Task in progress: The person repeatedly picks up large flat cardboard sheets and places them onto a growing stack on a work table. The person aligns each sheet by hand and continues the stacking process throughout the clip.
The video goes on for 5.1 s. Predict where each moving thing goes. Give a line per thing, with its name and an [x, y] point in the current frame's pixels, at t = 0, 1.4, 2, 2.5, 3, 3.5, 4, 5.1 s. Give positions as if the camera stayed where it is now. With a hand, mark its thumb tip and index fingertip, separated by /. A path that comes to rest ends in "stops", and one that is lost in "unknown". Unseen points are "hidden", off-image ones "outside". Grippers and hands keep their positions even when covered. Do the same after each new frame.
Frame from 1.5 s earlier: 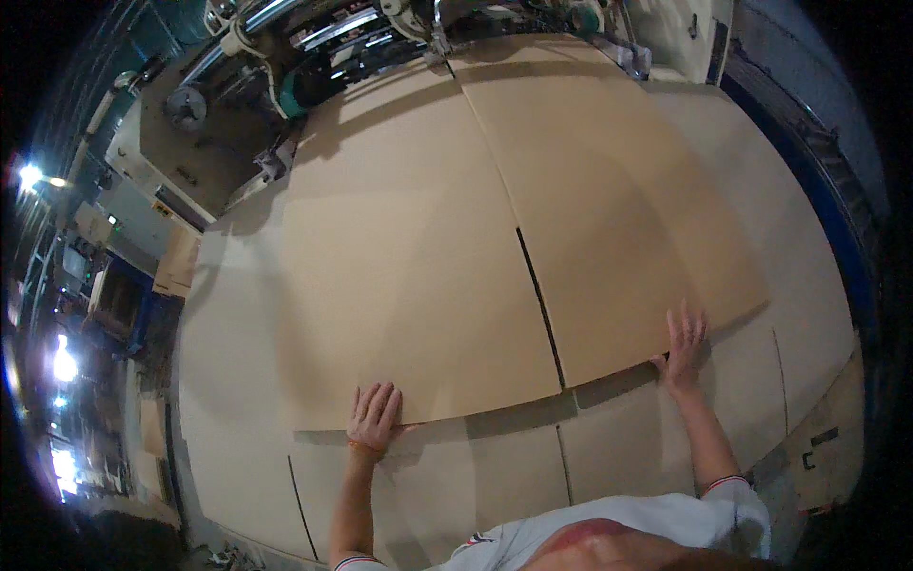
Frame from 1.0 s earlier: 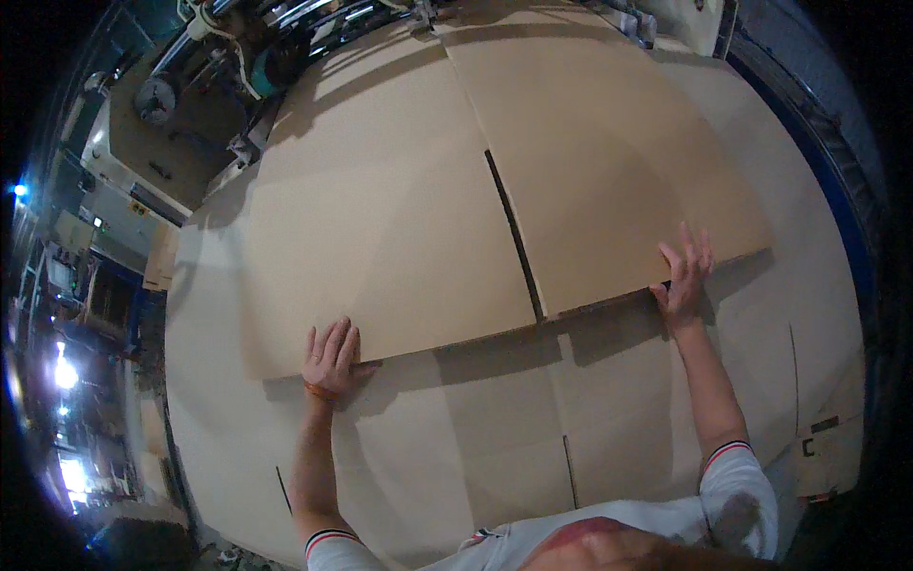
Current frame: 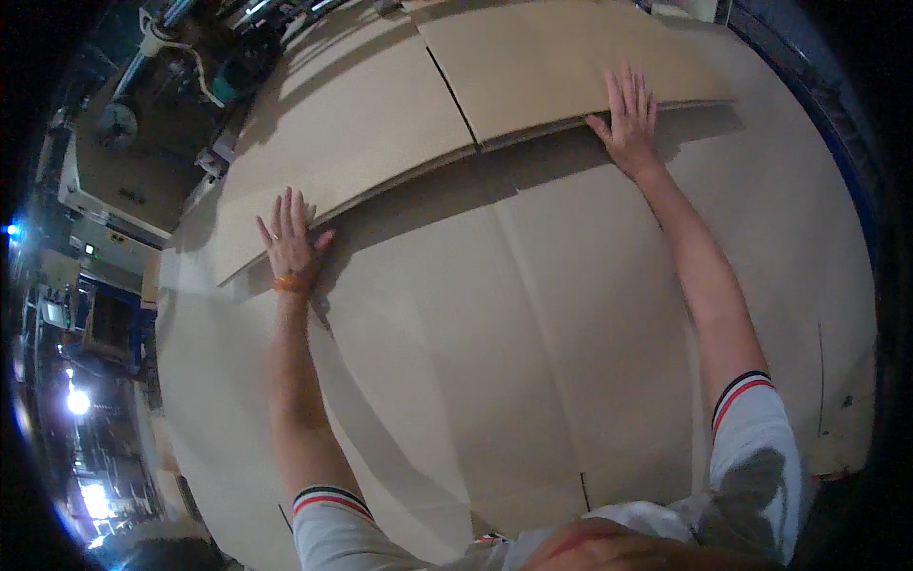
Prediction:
large slotted cardboard sheet: [439, 74] [183, 227] hidden hidden hidden hidden hidden hidden
large slotted cardboard sheet: [485, 328] [391, 416] [380, 430] [438, 501] [493, 382] [487, 377] [530, 325] [494, 273]
left hand: [328, 229]/[301, 192] [284, 524]/[285, 538] [229, 542]/[228, 528] outside outside [293, 567]/[274, 558] [234, 518]/[229, 510] [389, 541]/[388, 536]
right hand: [588, 115]/[608, 70] [747, 388]/[760, 372] [758, 398]/[761, 389] [710, 401]/[695, 378] [455, 155]/[466, 152] [556, 342]/[509, 320] [808, 442]/[802, 431] [759, 441]/[771, 424]

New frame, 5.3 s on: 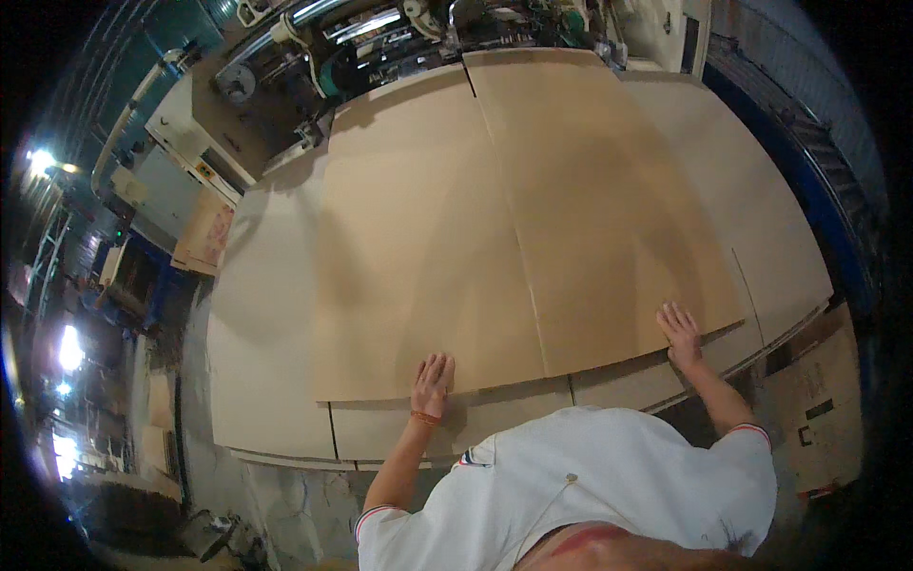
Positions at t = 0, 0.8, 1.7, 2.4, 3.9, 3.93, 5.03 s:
large slotted cardboard sheet: [509, 211] [501, 121] [503, 96] [493, 96] [457, 67] stops
large slotted cardboard sheet: [264, 321] [264, 321] [264, 321] [264, 321] [264, 321] [264, 321] [459, 317]
left hand: [444, 379]/[450, 359] [428, 295]/[434, 277] [392, 272]/[380, 262] [387, 216]/[380, 189] [299, 434]/[301, 441] [294, 435]/[297, 442] [344, 461]/[334, 446]
right hand: [673, 338]/[663, 312] [686, 227]/[669, 211] [632, 226]/[659, 202] [603, 149]/[626, 129] [671, 358]/[694, 348] [673, 364]/[697, 355] [609, 273]/[595, 272]

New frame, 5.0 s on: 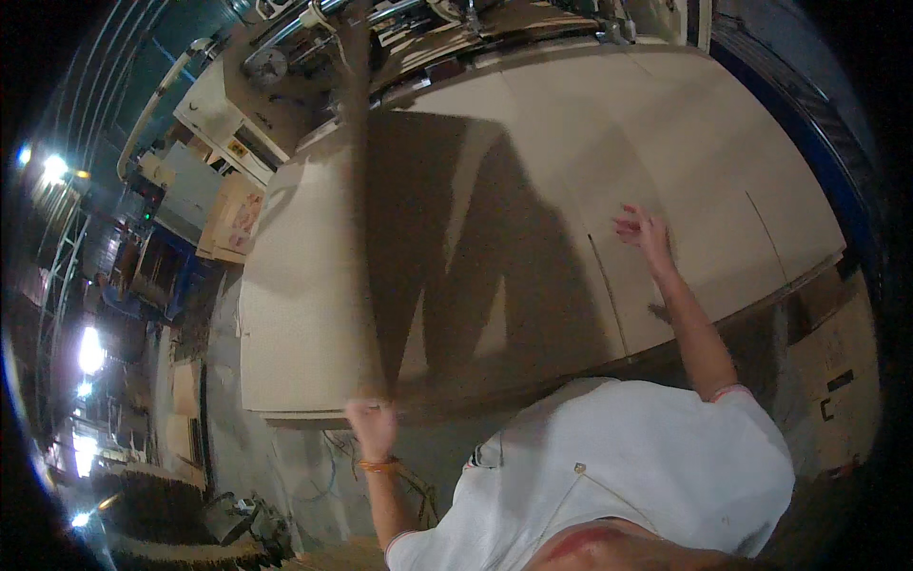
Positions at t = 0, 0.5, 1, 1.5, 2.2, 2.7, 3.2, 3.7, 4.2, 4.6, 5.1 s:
large slotted cardboard sheet: [506, 236] [530, 218] [539, 208] [564, 201] [541, 172] [544, 168] [541, 134] [530, 102] [524, 85] [516, 68] [512, 60]
left hand: [389, 393]/[379, 378] [464, 376]/[460, 355] [332, 334]/[329, 324] [325, 322]/[315, 310] [389, 284]/[383, 250] [503, 320]/[515, 295] [508, 265]/[515, 246] [492, 247]/[475, 214] [461, 224]/[437, 195] [430, 155]/[428, 139] [418, 136]/[419, 112]
right hand: [637, 204]/[624, 207] [542, 107]/[540, 120] [699, 217]/[707, 213] [819, 358]/[813, 350] [753, 187]/[748, 165] [687, 284]/[673, 264] [700, 213]/[688, 201] [647, 211]/[641, 178] [630, 186]/[635, 157] [600, 118]/[605, 94] [590, 93]/[585, 65]

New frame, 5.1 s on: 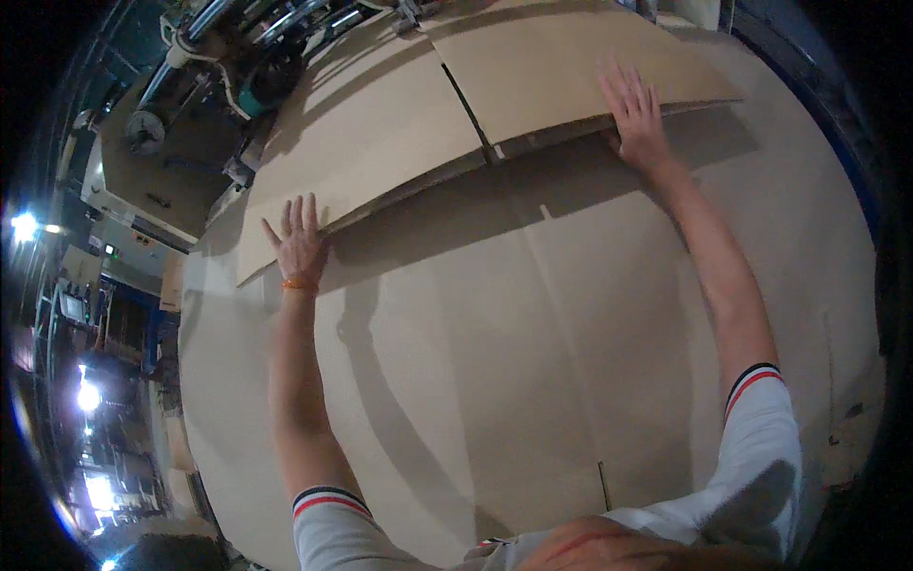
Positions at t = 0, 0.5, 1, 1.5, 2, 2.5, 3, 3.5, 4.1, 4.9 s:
large slotted cardboard sheet: [454, 83] [358, 46] [358, 46] [358, 46] [358, 46] hidden hidden hidden hidden hidden
large slotted cardboard sheet: [492, 335] [492, 335] [492, 335] [439, 395] [418, 513] [511, 468] [553, 523] [597, 425] [616, 555] [544, 327]
left hand: [320, 234]/[311, 197] [316, 516]/[287, 508] [294, 532]/[298, 540] [249, 544]/[255, 535] outside outside outside [222, 514]/[221, 511] [220, 544]/[208, 536] [466, 522]/[478, 507]
right hand: [607, 128]/[601, 79] [702, 419]/[719, 386] [733, 453]/[759, 442] [770, 439]/[772, 426] [687, 399]/[646, 383] [540, 134]/[526, 148] [815, 357]/[819, 353] [832, 412]/[826, 406] [828, 466]/[838, 451] [707, 455]/[687, 443]

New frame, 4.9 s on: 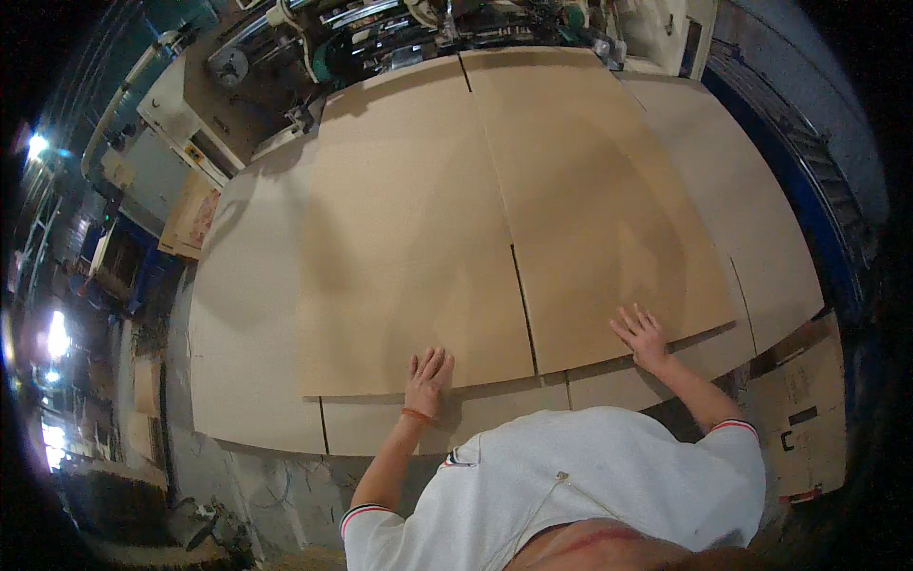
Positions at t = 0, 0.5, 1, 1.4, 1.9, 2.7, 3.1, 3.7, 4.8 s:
large slotted cardboard sheet: [506, 214] [509, 204] [502, 206] [505, 155] [487, 135] [481, 109] [478, 93] [476, 88] [413, 66]
large slotted cardboard sheet: [250, 314] [250, 314] [250, 314] [250, 314] [250, 314] [250, 314] [250, 314] [250, 314] [440, 282]
left hand: [440, 376]/[452, 355] [439, 378]/[448, 351] [433, 370]/[443, 350] [412, 320]/[421, 297] [416, 274]/[419, 254] [396, 259]/[395, 244] [374, 193]/[381, 180] [374, 156]/[378, 139] [304, 417]/[282, 421]
right hand: [634, 344]/[612, 321] [644, 328]/[631, 315] [637, 328]/[626, 317] [684, 243]/[673, 234] [622, 231]/[609, 210] [626, 205]/[624, 187] [599, 156]/[594, 141] [570, 124]/[567, 104] [608, 373]/[609, 355]

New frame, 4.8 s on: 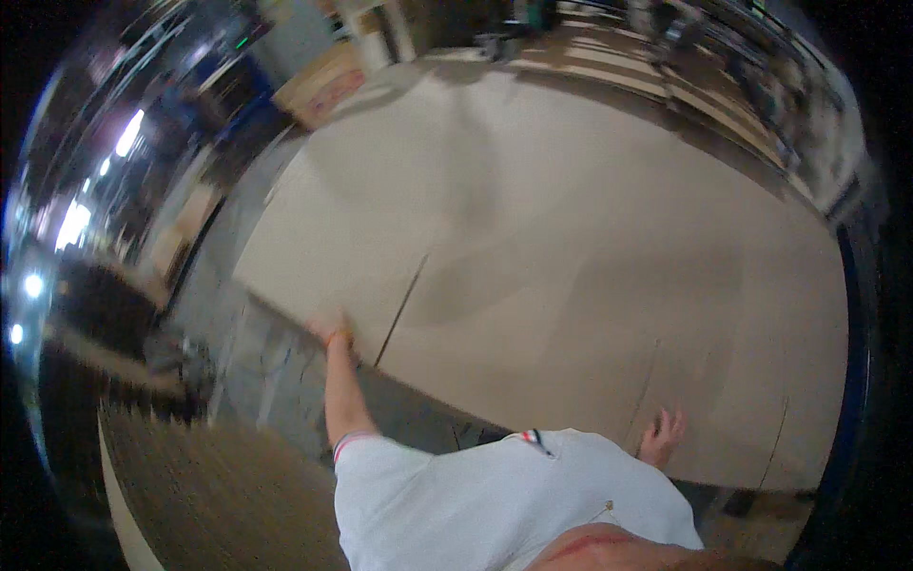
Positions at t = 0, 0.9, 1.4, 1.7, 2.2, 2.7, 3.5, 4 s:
large slotted cardboard sheet: [549, 264] [541, 257] [623, 269] [611, 264] [603, 267] [604, 271] [634, 239] [633, 233]
left hand: [346, 323]/[319, 317] [259, 279]/[264, 273] [469, 424]/[489, 388] [468, 405]/[486, 381] [360, 302]/[356, 283] [311, 273]/[312, 255] [425, 298]/[426, 271] [503, 345]/[522, 330]
right hand: [652, 424]/[661, 409] [657, 393]/[663, 387] [747, 135]/[711, 145] [691, 151]/[686, 165] [721, 330]/[717, 328] [729, 530]/[726, 521] [801, 405]/[810, 396] [701, 404]/[701, 376]

